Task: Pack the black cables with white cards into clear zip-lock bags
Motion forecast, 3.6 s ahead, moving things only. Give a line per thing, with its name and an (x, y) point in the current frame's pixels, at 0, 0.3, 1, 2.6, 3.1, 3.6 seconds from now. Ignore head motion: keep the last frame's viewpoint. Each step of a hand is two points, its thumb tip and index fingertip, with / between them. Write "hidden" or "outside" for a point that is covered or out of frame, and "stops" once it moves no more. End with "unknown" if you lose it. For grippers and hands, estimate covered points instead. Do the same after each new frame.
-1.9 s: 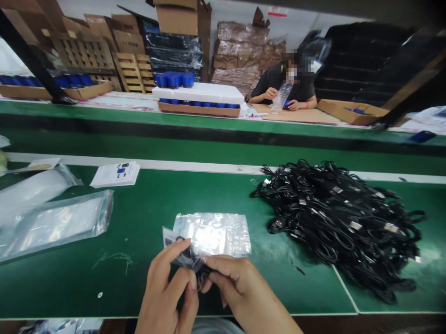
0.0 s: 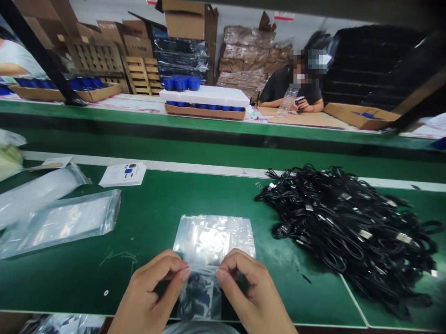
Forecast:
coiled black cable: (197, 295) (196, 295) hidden (182, 333) hidden hidden
clear zip-lock bag with white card: (201, 293) (200, 293) (202, 286) (187, 320) hidden hidden
left hand: (189, 268)/(189, 282) (192, 267)/(191, 283) (198, 275)/(209, 283) (183, 281)/(190, 299) outside outside

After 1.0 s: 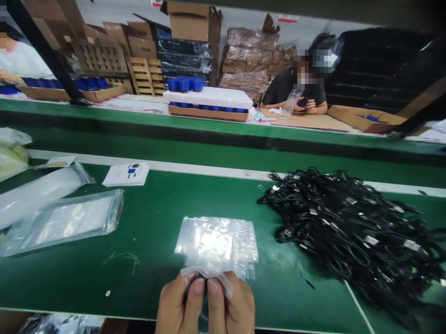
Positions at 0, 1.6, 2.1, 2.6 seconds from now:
clear zip-lock bag with white card: (206, 289) (190, 323) hidden hidden
left hand: (202, 279)/(213, 286) (186, 283)/(193, 302) outside outside

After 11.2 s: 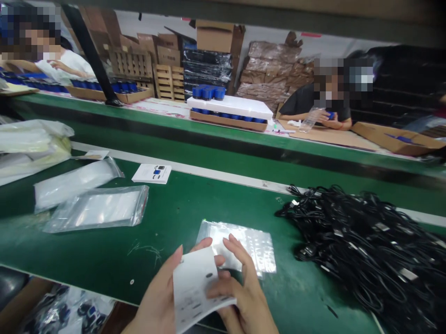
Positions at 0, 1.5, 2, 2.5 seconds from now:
bunch of white printed cards: (199, 288) (199, 299) (202, 298) (204, 297)
right hand: (216, 292)/(209, 295) (211, 308)/(214, 280) unknown

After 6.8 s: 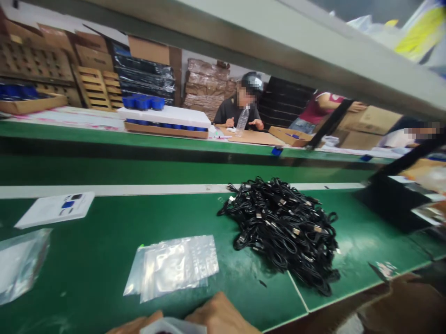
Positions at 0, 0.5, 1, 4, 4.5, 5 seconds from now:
bunch of white printed cards: (173, 328) (171, 304) outside (181, 214) stops
bunch of white printed cards: hidden hidden hidden (57, 210) (133, 326) outside
right hand: outside (179, 332)/(170, 314) (173, 308)/(182, 316) unknown

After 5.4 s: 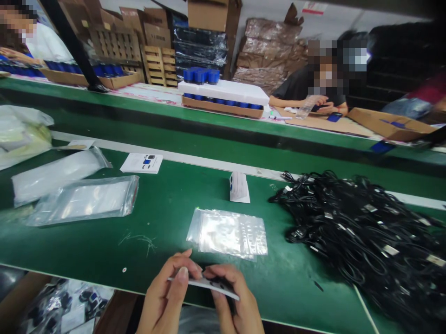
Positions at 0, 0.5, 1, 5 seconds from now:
bunch of white printed cards: (205, 285) (201, 289) (193, 293) (225, 275)
left hand: (184, 265)/(197, 274) (184, 264)/(195, 234) (194, 238)/(206, 231) (223, 275)/(225, 298)
right hand: (216, 286)/(209, 274) (218, 278)/(206, 270) (222, 295)/(227, 270) unknown

